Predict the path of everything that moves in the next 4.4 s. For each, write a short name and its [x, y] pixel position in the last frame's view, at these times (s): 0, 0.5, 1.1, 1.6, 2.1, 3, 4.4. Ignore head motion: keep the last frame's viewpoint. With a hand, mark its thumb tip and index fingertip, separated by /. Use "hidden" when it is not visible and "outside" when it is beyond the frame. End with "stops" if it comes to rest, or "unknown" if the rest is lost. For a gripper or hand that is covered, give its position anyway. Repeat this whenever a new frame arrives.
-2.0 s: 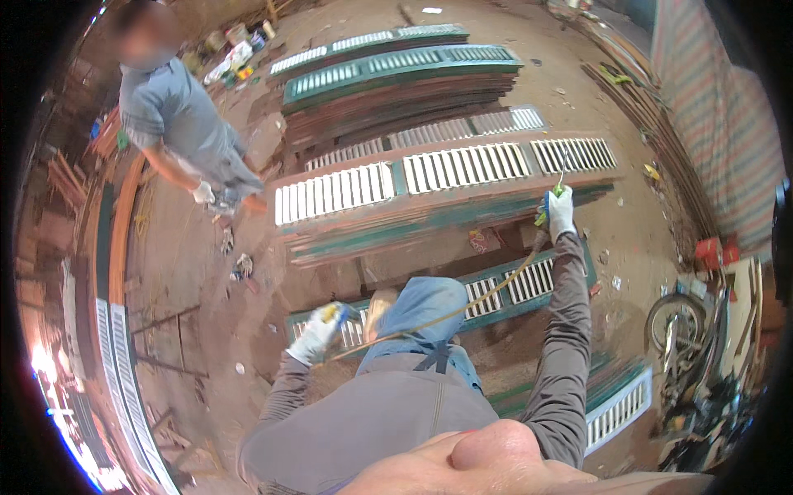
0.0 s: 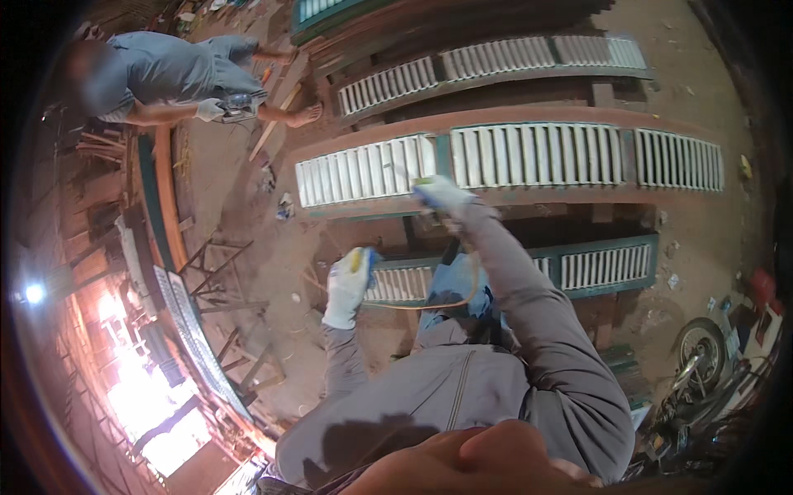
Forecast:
yellow-handled putty knife: [357, 260] [463, 267] [583, 304] [672, 186] [649, 135] [693, 232] [712, 211]
green air blow gun with hose: [419, 187] [501, 251] hidden hidden hidden hidden hidden
brown-framed shutter with white slats: [527, 156] [527, 156] [527, 156] [527, 156] [543, 164] [581, 154] [617, 145]
left hand: [362, 255]/[363, 254] [463, 280]/[454, 274] [587, 304]/[602, 287] [582, 120]/[568, 103] [565, 119]/[557, 115] [588, 116]/[581, 105] [659, 166]/[654, 147]
right hand: [404, 191]/[408, 202] [510, 251]/[514, 246] [547, 275]/[568, 250] [675, 171]/[669, 166] [645, 128]/[644, 133] [688, 220]/[689, 216] [714, 211]/[716, 203]

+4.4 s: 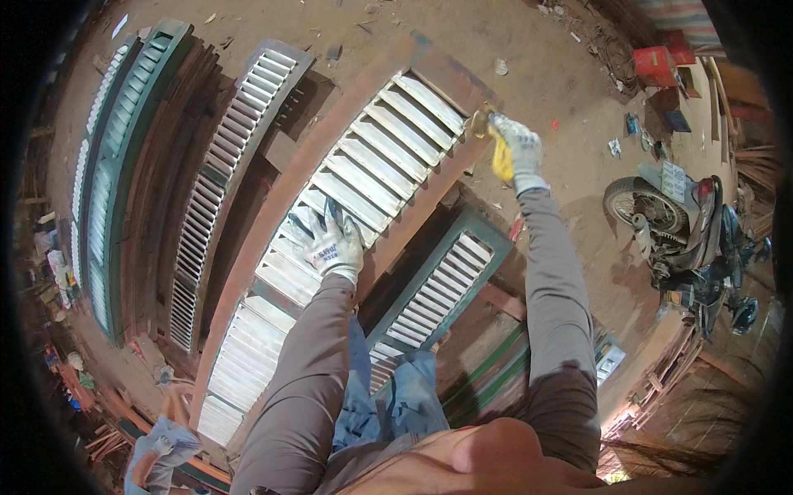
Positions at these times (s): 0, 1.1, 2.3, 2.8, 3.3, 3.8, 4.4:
yellow-handled putty knife: [496, 144] [513, 196] [480, 79] [549, 132] [494, 130] [490, 103] [456, 93]
left hand: [349, 223]/[327, 204] [326, 192]/[299, 201] [328, 196]/[302, 203] stops
right hand: [499, 139]/[493, 124] [502, 175]/[498, 161] [473, 80]/[461, 70] [519, 123]/[512, 113] [475, 114]/[468, 105] [476, 102]/[467, 94] [451, 81]/[439, 72]

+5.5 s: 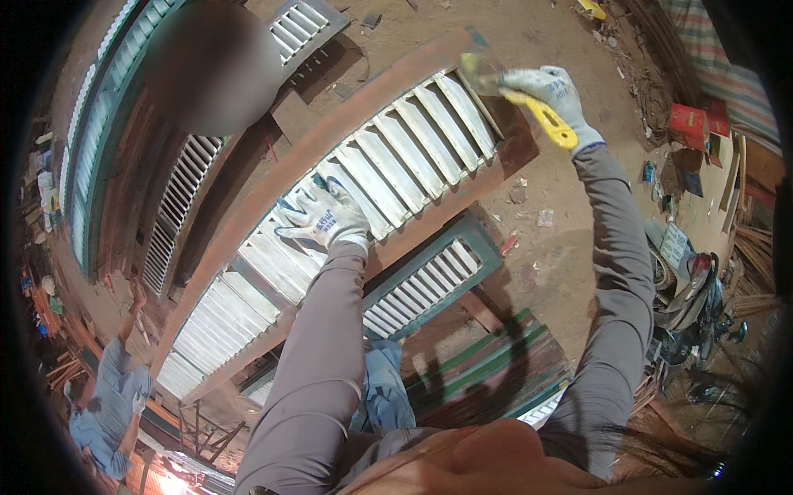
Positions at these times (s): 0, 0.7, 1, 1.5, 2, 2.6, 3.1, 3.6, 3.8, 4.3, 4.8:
yellow-handled putty knife: [524, 101] [506, 86] [556, 207] [588, 159] [506, 319] [415, 460] [417, 455] [484, 418] [483, 387] [293, 286] [358, 309]
open can of yellow putty with stick: hidden hidden hidden hidden hidden [438, 460] [428, 452] [477, 405] [460, 405] [257, 324] [227, 278]
left hand: [329, 182]/[302, 181] [327, 183]/[298, 182] [328, 180]/[301, 175] [332, 177]/[309, 170] [346, 141]/[328, 130] [342, 272]/[336, 258] [443, 394]/[447, 381] [465, 443]/[479, 422] [455, 430]/[462, 415] [236, 323]/[232, 308] [230, 278]/[231, 270]
right hand: [516, 91]/[498, 81] [503, 82]/[490, 67] [543, 191]/[537, 178] [574, 148]/[571, 139] [500, 307]/[509, 297] [423, 454]/[419, 451] [422, 447]/[424, 446] [473, 415]/[475, 409] [465, 394]/[473, 382] [281, 310]/[300, 292] [345, 299]/[343, 302]

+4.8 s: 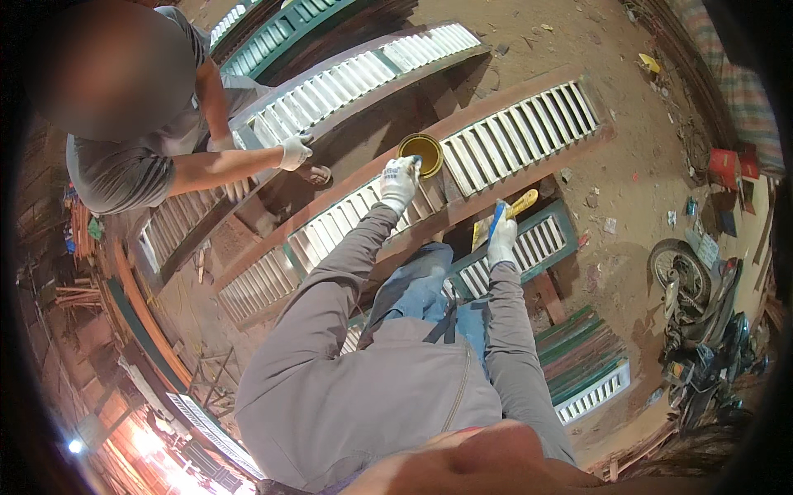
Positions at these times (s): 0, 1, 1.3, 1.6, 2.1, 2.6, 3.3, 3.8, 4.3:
yellow-handled putty knife: [504, 215] [445, 181] [463, 191] [546, 208] [603, 157] [613, 151] [581, 168] [512, 207] [490, 244]
left hand: [418, 163]/[417, 161] [396, 172]/[395, 161] [408, 164]/[396, 152] [397, 190]/[362, 184] [389, 204]/[373, 211] [388, 213]/[376, 212] [393, 215]/[380, 216] [401, 211]/[387, 214] [389, 204]/[365, 205]
right hand: [501, 201]/[489, 213] [434, 170]/[434, 170] [454, 183]/[455, 176] [536, 198]/[539, 191] [600, 149]/[601, 144] [608, 150]/[608, 141] [578, 166]/[574, 157] [516, 197]/[514, 188] [484, 235]/[482, 224]

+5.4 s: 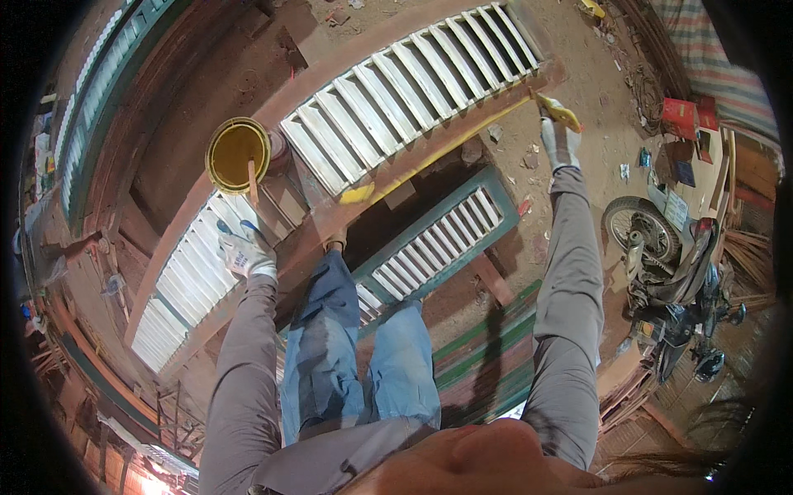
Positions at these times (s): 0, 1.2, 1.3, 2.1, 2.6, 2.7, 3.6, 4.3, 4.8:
yellow-handled putty knife: [554, 109] [408, 211] [404, 214] [311, 287] [330, 211] [320, 208] [331, 212] [299, 191] [311, 197]
open can of yellow putty with stick: [242, 155] [242, 155] [242, 155] [251, 140] [172, 253] stops
left hand: [248, 222]/[218, 226] [263, 219]/[234, 222] [263, 219]/[234, 221] [242, 138]/[239, 134] [176, 271]/[177, 249] [174, 278]/[170, 258] [189, 254]/[169, 257] stops
right hand: [541, 110]/[543, 104] [406, 203]/[399, 184] [402, 207]/[395, 187] [312, 274]/[305, 262] [335, 200]/[330, 183] [327, 195]/[324, 181] [337, 202]/[334, 186] [306, 180]/[303, 163] [320, 191]/[318, 171]

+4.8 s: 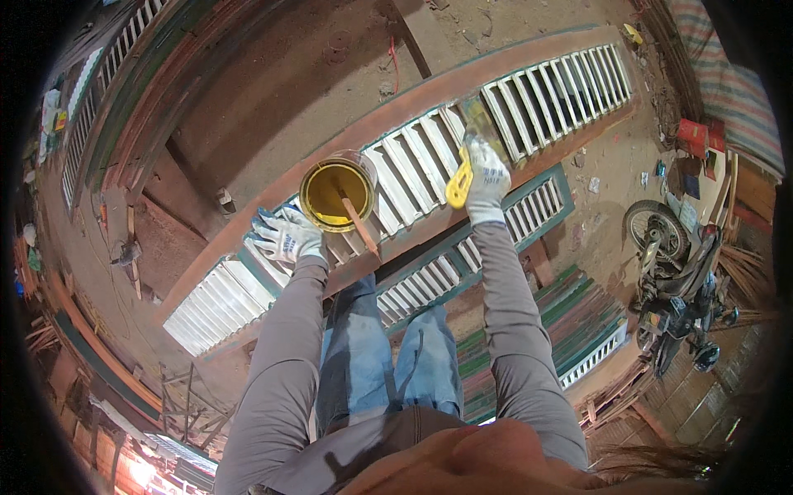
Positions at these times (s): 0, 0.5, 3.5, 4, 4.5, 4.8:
yellow-handled putty knife: [466, 161] [472, 152] [500, 189] [510, 208] [501, 245] [492, 238]
right hand: [478, 157]/[478, 138] [472, 138]/[474, 118] [502, 177]/[504, 159] [507, 194]/[510, 180] [484, 228]/[491, 216] [491, 222]/[484, 212]

